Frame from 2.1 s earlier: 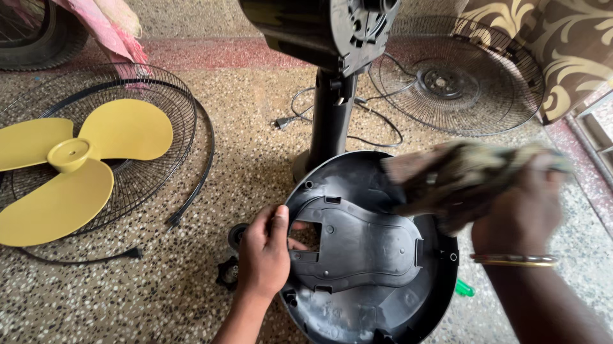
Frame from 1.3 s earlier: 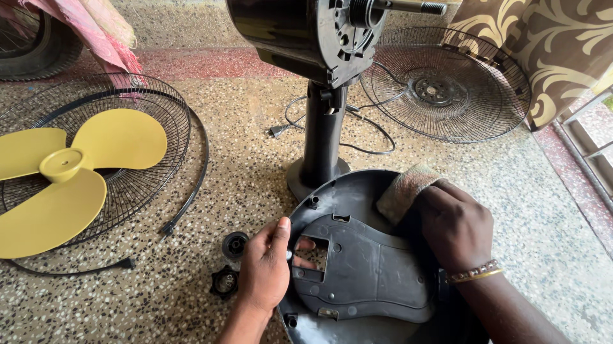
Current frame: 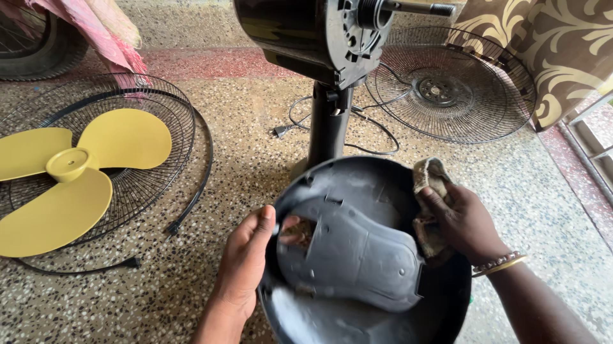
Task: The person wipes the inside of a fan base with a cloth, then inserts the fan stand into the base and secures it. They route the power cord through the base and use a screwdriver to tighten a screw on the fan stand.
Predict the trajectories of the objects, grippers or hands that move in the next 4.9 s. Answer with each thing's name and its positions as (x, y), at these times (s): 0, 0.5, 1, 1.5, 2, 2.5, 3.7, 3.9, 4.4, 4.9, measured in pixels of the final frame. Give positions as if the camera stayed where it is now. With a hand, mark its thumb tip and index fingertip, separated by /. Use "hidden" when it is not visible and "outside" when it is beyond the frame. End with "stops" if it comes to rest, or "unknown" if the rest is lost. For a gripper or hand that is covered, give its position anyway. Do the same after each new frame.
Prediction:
round black fan base: (362, 256) (362, 247) (351, 247) (369, 252) (383, 256) (390, 261) (379, 287) (383, 280) (380, 278) (338, 242)
patterned cleaning cloth: (431, 205) (439, 209) (460, 210) (356, 194) (342, 232) (360, 211) (383, 195) (384, 188) (379, 194) (397, 217)
left hand: (268, 206)/(291, 212) (282, 262)/(287, 254) (259, 234)/(272, 249) (277, 226)/(298, 228) (289, 224)/(309, 230) (294, 224)/(310, 239) (335, 238)/(337, 229) (332, 239)/(337, 237) (325, 235)/(330, 229) (241, 214)/(259, 232)
right hand: (426, 194)/(429, 195) (435, 193)/(438, 200) (499, 171)/(482, 178) (361, 228)/(374, 184) (337, 260)/(333, 225) (367, 218)/(358, 216) (399, 197)/(393, 183) (397, 190)/(395, 187) (383, 200)/(389, 189) (424, 197)/(430, 219)

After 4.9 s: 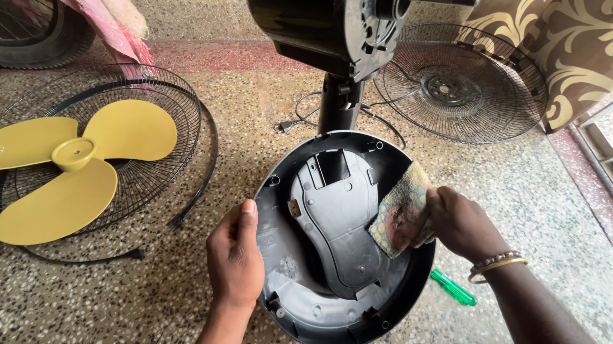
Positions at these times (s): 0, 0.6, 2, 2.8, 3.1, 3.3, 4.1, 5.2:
round black fan base: (343, 234) (334, 243) (364, 272) (390, 269) (411, 268) (401, 267) (359, 241) (344, 228)
patterned cleaning cloth: (402, 212) (396, 230) (440, 269) (368, 211) (324, 225) (325, 228) (289, 293) (324, 296)
left hand: (248, 203)/(265, 222) (240, 201)/(259, 209) (253, 272)/(290, 236) (280, 246)/(319, 231) (292, 252)/(326, 236) (310, 258)/(327, 240) (262, 242)/(292, 229) (249, 241)/(272, 230)
right hand: (430, 192)/(435, 214) (408, 217)/(419, 240) (459, 257)/(478, 288) (388, 217)/(373, 196) (312, 275)/(312, 250) (342, 252)/(330, 225) (326, 330)/(304, 330) outside/(339, 335)

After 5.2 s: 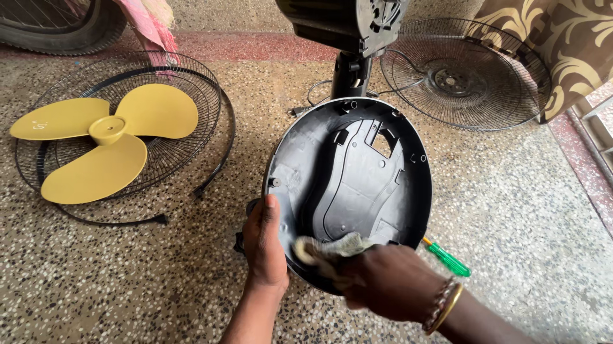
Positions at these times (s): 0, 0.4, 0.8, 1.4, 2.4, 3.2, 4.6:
round black fan base: (350, 189) (348, 178) (350, 184) (369, 201) (507, 225) (515, 192) (506, 184)
patterned cleaning cloth: (330, 252) (336, 261) (378, 245) (348, 189) (609, 240) (593, 181) (404, 155)
black fan stand with motor: (351, 75) (351, 75) (351, 75) (351, 75) (351, 75) (351, 75) (360, 86)
left hand: (267, 196)/(285, 192) (259, 197)/(278, 185) (266, 199)/(281, 189) (272, 202)/(297, 187) (519, 335)/(518, 259) (495, 268)/(521, 227) (396, 114)/(368, 105)
right hand: (347, 300)/(343, 286) (340, 294)/(328, 262) (386, 253)/(395, 258) (371, 225)/(358, 198) (592, 161)/(575, 178) outside (409, 176)/(412, 159)

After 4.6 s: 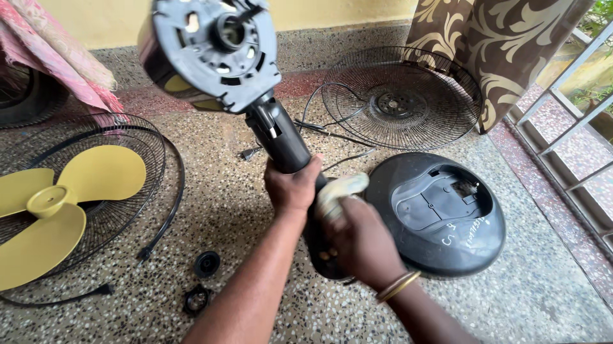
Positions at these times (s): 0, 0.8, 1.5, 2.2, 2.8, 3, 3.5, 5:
round black fan base: (434, 213) (434, 213) (434, 213) (434, 213) (434, 213) (434, 213) (430, 220) (273, 232)
patterned cleaning cloth: (340, 196) (378, 183) (377, 198) (318, 326) (257, 251) (265, 253) (310, 317) (310, 317)
black fan stand with motor: (280, 139) (231, 138) (249, 156) (201, 129) (245, 134) (252, 137) (242, 139) (185, 119)
left hand: (320, 159)/(296, 153) (295, 157)/(281, 146) (311, 199)/(300, 169) (262, 155)/(253, 136) (282, 168)/(270, 153) (290, 171)/(276, 156) (280, 171)/(271, 158) (230, 157)/(213, 139)
right hand: (338, 221)/(340, 203) (384, 184)/(365, 174) (390, 195)/(374, 197) (321, 298)/(327, 300) (280, 280)/(266, 262) (278, 291)/(248, 287) (352, 239)/(369, 219) (313, 251)/(320, 229)

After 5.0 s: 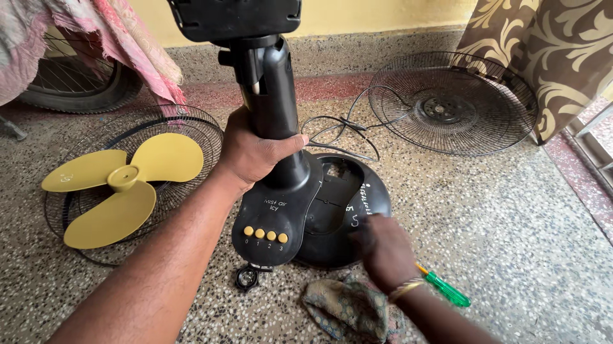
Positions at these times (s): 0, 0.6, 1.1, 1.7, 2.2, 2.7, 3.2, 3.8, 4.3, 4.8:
round black fan base: (335, 210) (345, 209) (345, 209) (347, 205) (416, 216) (418, 217) (420, 220) stops
black fan stand with motor: (271, 105) (284, 104) (300, 129) (250, 113) (262, 108) (291, 118) (298, 138) (298, 139) (297, 142) (297, 145)
green-handled screwdriver: (431, 278) (407, 260) (458, 221) (491, 266) stops
left hand: (304, 140)/(290, 125) (316, 145)/(304, 133) (330, 173)/(323, 154) (283, 169)/(285, 128) (287, 156)/(303, 118) (298, 157)/(319, 127) (293, 176)/(318, 152) (297, 182)/(322, 155) (296, 183)/(318, 157) (295, 185)/(318, 160)
right hand: (357, 239)/(365, 220) (404, 267)/(409, 256) (437, 240)/(449, 232) (353, 267)/(349, 212) (373, 266)/(391, 223) (375, 262)/(393, 221) (376, 266)/(393, 225) (366, 230)/(381, 210) (337, 189)/(344, 191) (337, 190)/(341, 193)

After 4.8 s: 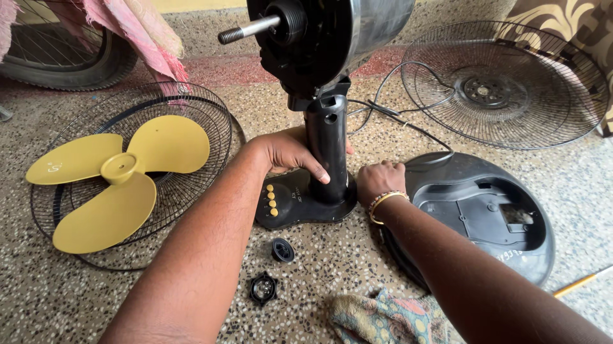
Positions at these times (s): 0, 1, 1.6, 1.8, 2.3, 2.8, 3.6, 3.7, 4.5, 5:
black fan stand with motor: (327, 134) (331, 133) (341, 126) (350, 129) (351, 132) (344, 115) (330, 110) (331, 113) (343, 137) (343, 137)
black power cord with plug: (383, 110) (385, 110) (385, 110) (385, 110) (385, 110) (385, 110) (414, 103) (438, 66) (493, 234) (475, 210)
left hand: (324, 182)/(350, 152) (357, 164)/(331, 141) (353, 165)/(336, 150) (354, 165)/(337, 152) (354, 165)/(338, 151) (353, 163)/(339, 148) (349, 162)/(333, 145) (349, 161)/(330, 143) (424, 228)/(421, 224) (454, 252)/(453, 240)
right hand: (365, 184)/(369, 187) (289, 313)/(287, 307) (423, 317)/(430, 312) (436, 327)/(445, 324) (417, 290)/(426, 293) (371, 147)/(376, 143) (376, 83)/(376, 82) (446, 33)/(439, 48) (597, 205)/(571, 214) (549, 200)/(541, 209)

